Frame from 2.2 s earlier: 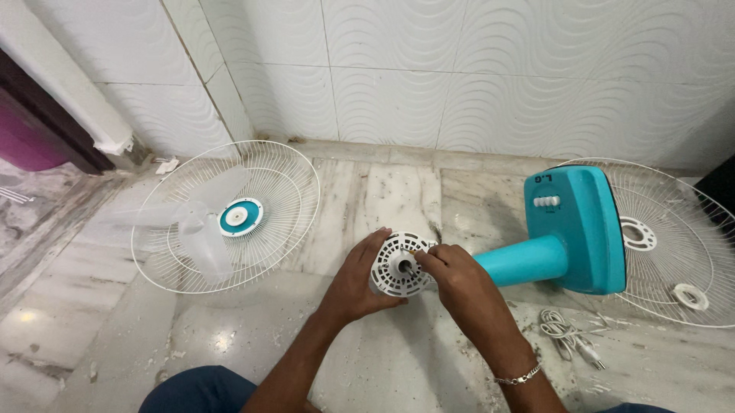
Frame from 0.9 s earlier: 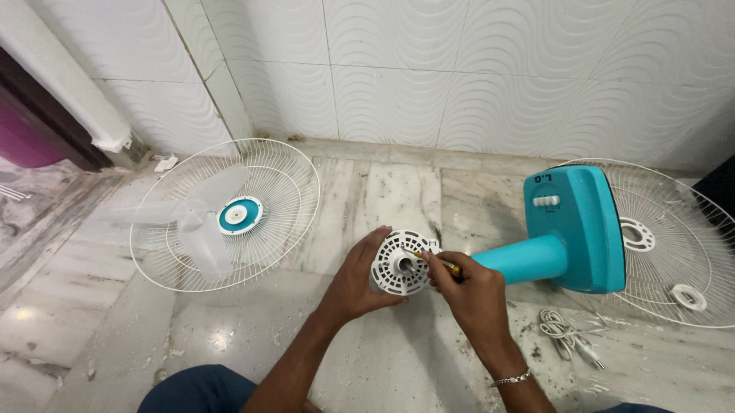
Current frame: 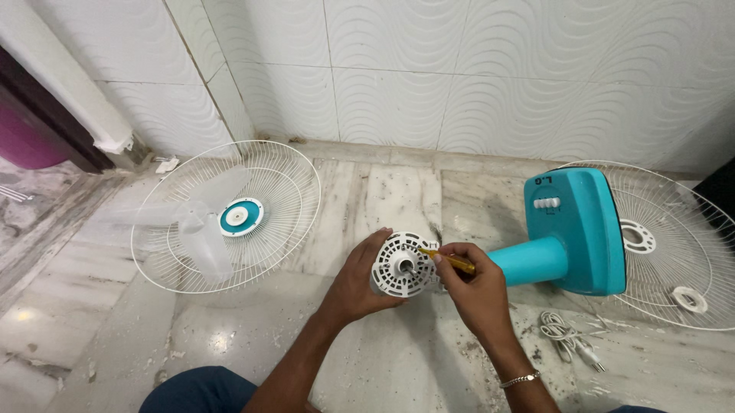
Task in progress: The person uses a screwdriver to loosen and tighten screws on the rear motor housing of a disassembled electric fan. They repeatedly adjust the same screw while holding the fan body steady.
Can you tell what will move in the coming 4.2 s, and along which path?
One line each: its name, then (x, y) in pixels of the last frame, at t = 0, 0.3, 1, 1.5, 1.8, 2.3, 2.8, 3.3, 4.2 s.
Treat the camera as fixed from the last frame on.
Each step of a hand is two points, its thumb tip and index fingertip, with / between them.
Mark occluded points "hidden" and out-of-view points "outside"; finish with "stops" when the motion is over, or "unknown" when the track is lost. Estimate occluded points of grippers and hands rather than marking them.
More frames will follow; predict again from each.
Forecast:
yellow-handled screwdriver: (447, 259) (437, 261) (432, 262) (414, 252) (415, 252) (440, 255) (435, 257) (433, 259) (425, 261)
right hand: (437, 257)/(439, 251) (431, 263)/(435, 254) (425, 265)/(430, 251) (437, 271)/(411, 252) (437, 268)/(413, 250) (433, 263)/(438, 245) (430, 260)/(436, 252) (428, 263)/(433, 253) (423, 270)/(427, 253)

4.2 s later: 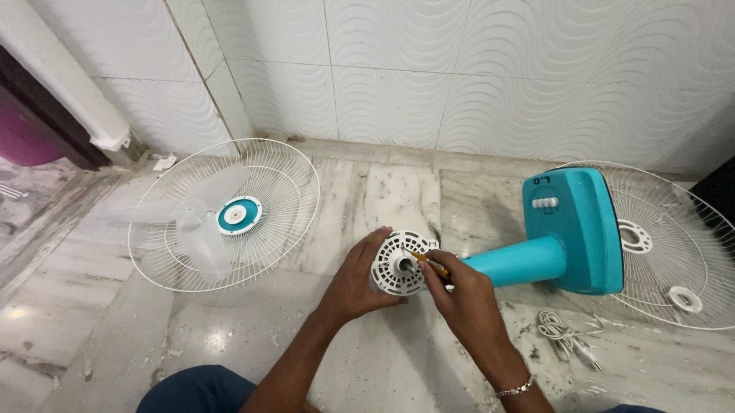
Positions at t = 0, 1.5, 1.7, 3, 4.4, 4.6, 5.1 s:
yellow-handled screwdriver: (427, 262) (419, 247) (419, 248) (452, 247) (430, 266) (426, 262) (418, 250)
right hand: (425, 271)/(429, 254) (430, 268)/(418, 254) (441, 257)/(417, 250) (452, 257)/(454, 237) (423, 271)/(428, 259) (421, 270)/(425, 255) (438, 267)/(415, 248)

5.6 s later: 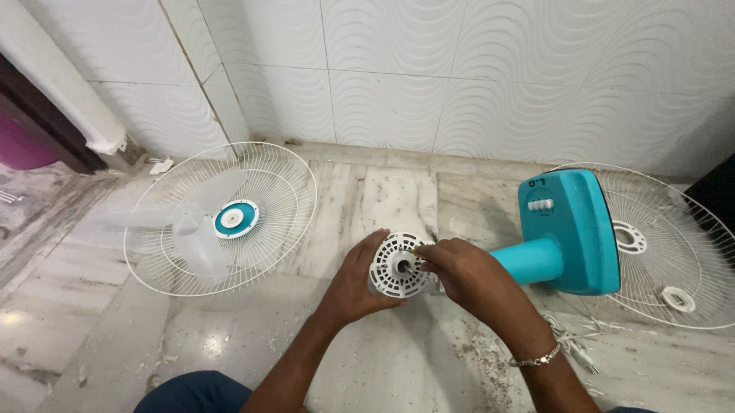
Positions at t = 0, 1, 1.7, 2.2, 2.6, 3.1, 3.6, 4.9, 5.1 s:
yellow-handled screwdriver: (418, 255) (437, 258) (434, 263) (431, 264) (430, 263) (428, 264) (423, 263) (431, 255) (435, 265)
right hand: (426, 270)/(416, 251) (435, 262)/(432, 248) (429, 263)/(431, 258) (426, 266)/(429, 260) (425, 265)/(428, 259) (423, 266)/(429, 260) (414, 267)/(421, 255) (432, 263)/(435, 249) (430, 269)/(434, 258)

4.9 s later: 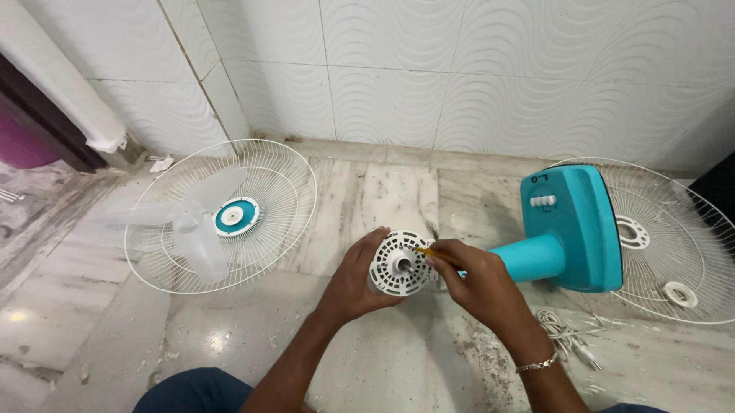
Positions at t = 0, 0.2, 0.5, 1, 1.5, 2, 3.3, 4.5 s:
yellow-handled screwdriver: (431, 254) (434, 263) (431, 264) (429, 266) (428, 267) (429, 266) (414, 255) (438, 265)
right hand: (431, 261)/(435, 247) (429, 267)/(433, 256) (428, 270)/(432, 255) (425, 272)/(428, 258) (424, 273)/(427, 258) (425, 273)/(429, 257) (425, 267)/(421, 257) (431, 264)/(429, 263)

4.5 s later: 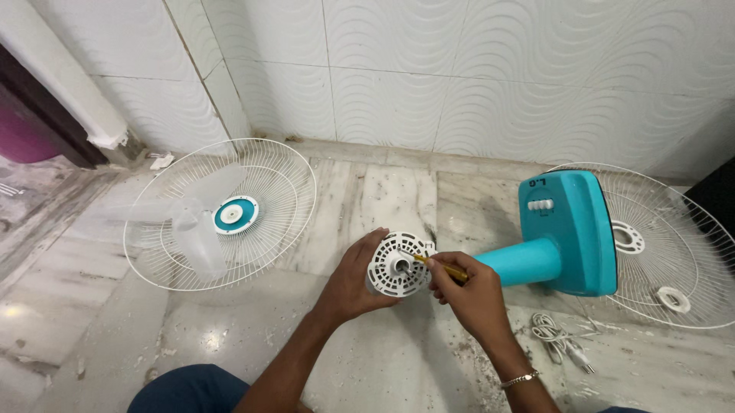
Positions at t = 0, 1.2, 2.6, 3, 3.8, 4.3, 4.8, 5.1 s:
yellow-handled screwdriver: (439, 265) (412, 253) (433, 265) (428, 263) (412, 252) (433, 263) (429, 261) (421, 257)
right hand: (432, 264)/(430, 263) (430, 269)/(416, 254) (428, 256)/(425, 258) (419, 261)/(421, 255) (432, 265)/(412, 251) (425, 263)/(427, 253) stops

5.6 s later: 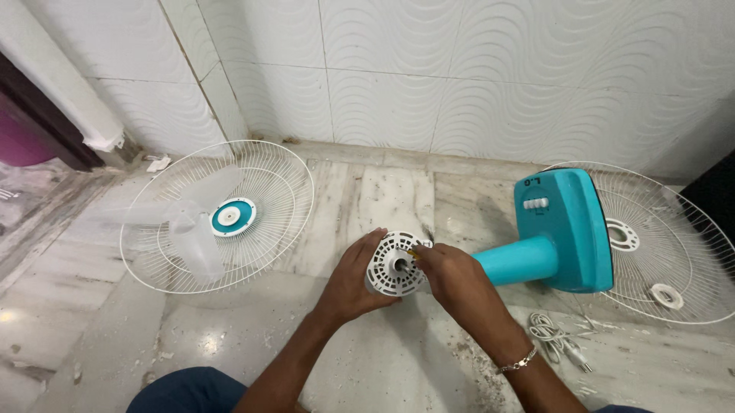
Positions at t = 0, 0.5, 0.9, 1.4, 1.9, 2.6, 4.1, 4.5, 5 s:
yellow-handled screwdriver: (415, 254) (414, 253) (413, 252) (431, 261) (436, 266) (433, 269) (411, 256) (413, 255) (437, 263)
right hand: (420, 265)/(415, 251) (431, 269)/(418, 262) (436, 267)/(415, 252) (421, 265)/(427, 254) (424, 265)/(427, 258) (422, 272)/(423, 258) (426, 267)/(414, 253) (430, 270)/(412, 251) (435, 267)/(438, 260)

